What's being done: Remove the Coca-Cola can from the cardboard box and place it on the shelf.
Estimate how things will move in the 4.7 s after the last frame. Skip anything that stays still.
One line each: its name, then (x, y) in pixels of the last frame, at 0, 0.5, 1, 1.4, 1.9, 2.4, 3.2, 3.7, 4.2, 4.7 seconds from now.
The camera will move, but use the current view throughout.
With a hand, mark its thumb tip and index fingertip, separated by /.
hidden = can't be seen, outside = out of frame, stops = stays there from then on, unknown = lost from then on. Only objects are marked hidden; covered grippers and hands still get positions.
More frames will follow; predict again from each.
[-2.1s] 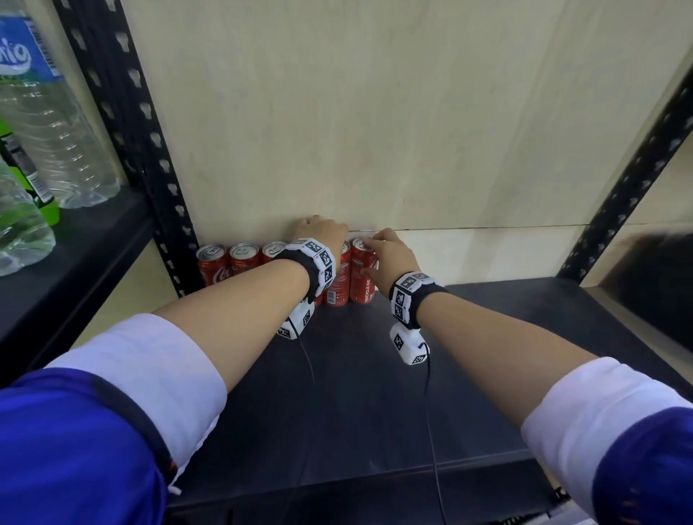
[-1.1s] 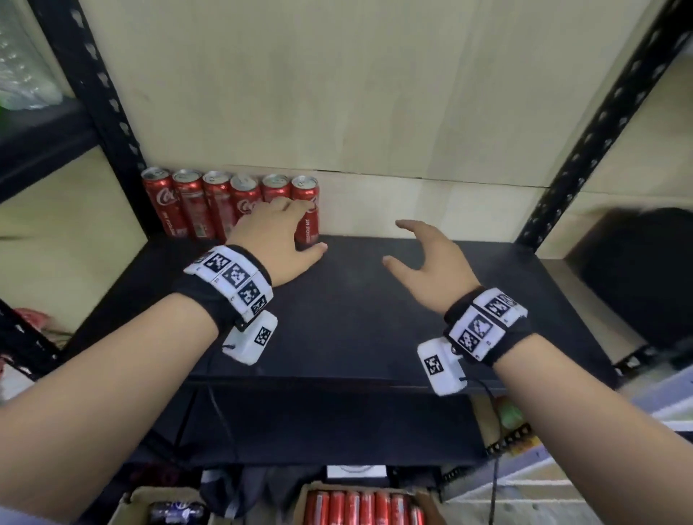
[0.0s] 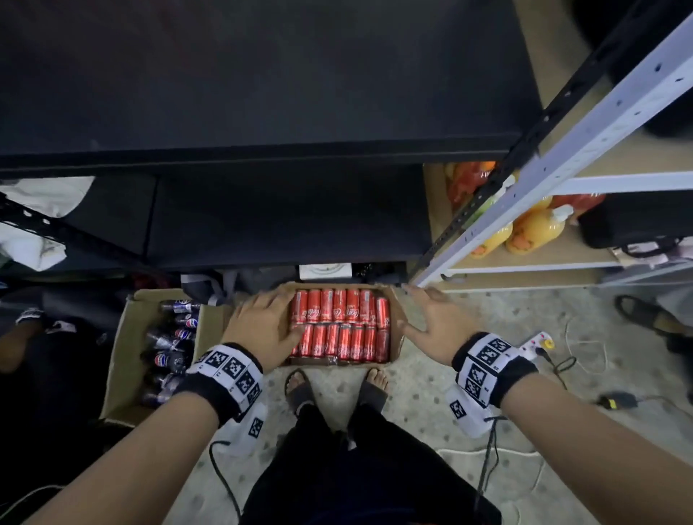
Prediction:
red Coca-Cola can: (353, 305) (353, 305) (353, 305) (353, 305) (353, 305) (352, 301) (354, 323) (343, 334) (339, 346) (355, 300)
red Coca-Cola can: (367, 306) (367, 306) (367, 306) (367, 306) (367, 306) (367, 302) (371, 316) (377, 345) (402, 359) (459, 321)
left hand: (302, 323)/(290, 287) (269, 361)/(263, 341) (301, 363)/(295, 354) (322, 331)/(314, 316) (344, 329)/(349, 305) (343, 323)/(356, 308) (347, 338)/(363, 329) (352, 340)/(346, 327) (353, 332)/(354, 324) (396, 295)/(376, 276)
right hand: (399, 318)/(405, 279) (364, 366)/(374, 338) (366, 360)/(368, 347) (365, 336)/(366, 322) (357, 317)/(369, 314) (362, 316)/(377, 311) (373, 329)/(381, 314) (375, 348)/(385, 342) (398, 356)/(409, 348) (446, 311)/(450, 285)

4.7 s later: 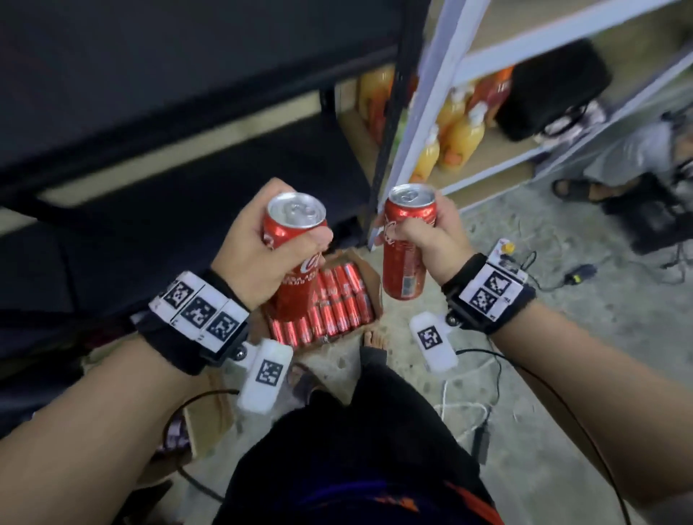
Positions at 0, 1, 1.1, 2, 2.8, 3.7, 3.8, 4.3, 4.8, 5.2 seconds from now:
red Coca-Cola can: (295, 255) outside outside outside outside outside outside outside outside outside
red Coca-Cola can: (407, 241) outside outside outside outside outside outside outside outside outside
left hand: (327, 230)/(304, 222) outside outside outside outside outside outside outside outside outside
right hand: (388, 233)/(386, 209) outside outside outside outside outside outside outside outside outside

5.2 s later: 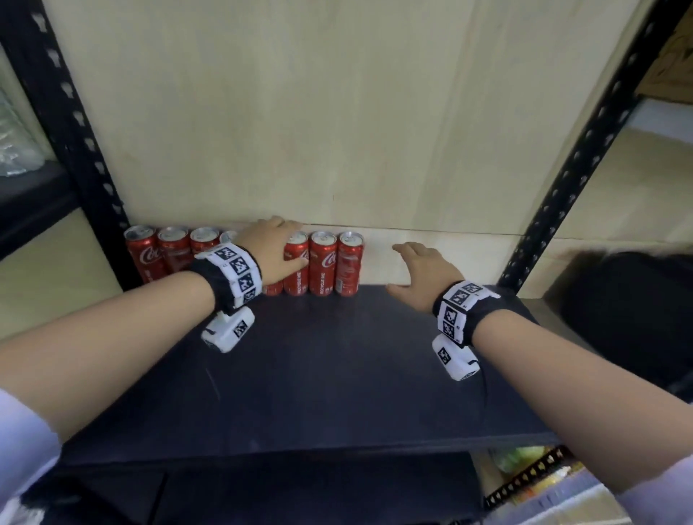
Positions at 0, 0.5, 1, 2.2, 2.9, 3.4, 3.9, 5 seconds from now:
left hand: (308, 260)/(299, 225) (309, 371)/(267, 330) outside outside outside outside outside outside
right hand: (389, 285)/(397, 246) (446, 372)/(446, 316) outside/(487, 476) outside outside outside outside outside

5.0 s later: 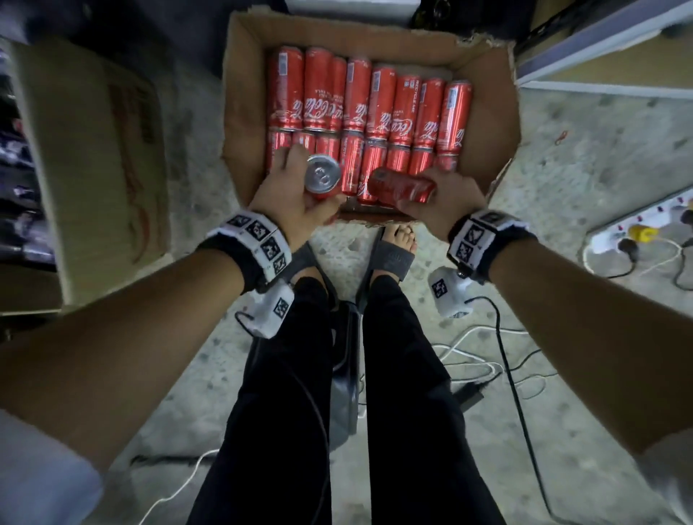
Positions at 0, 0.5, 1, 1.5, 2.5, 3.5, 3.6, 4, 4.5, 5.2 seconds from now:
red Coca-Cola can: (321, 179) (130, 306) hidden hidden hidden hidden hidden hidden hidden hidden
red Coca-Cola can: (402, 188) (611, 264) hidden hidden hidden hidden hidden hidden hidden hidden
left hand: (338, 199)/(310, 164) (238, 331)/(134, 142) unknown
right hand: (400, 199)/(417, 180) (553, 290)/outside unknown

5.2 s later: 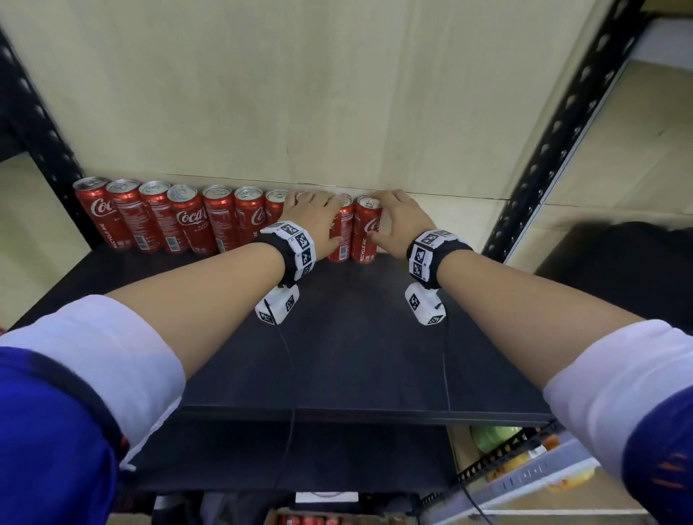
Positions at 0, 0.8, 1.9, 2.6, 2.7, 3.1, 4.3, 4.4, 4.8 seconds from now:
left hand: (340, 239)/(341, 197) (240, 370)/(226, 326) outside outside outside outside unknown
right hand: (372, 234)/(373, 199) (372, 391)/(399, 343) outside outside outside outside outside outside outside

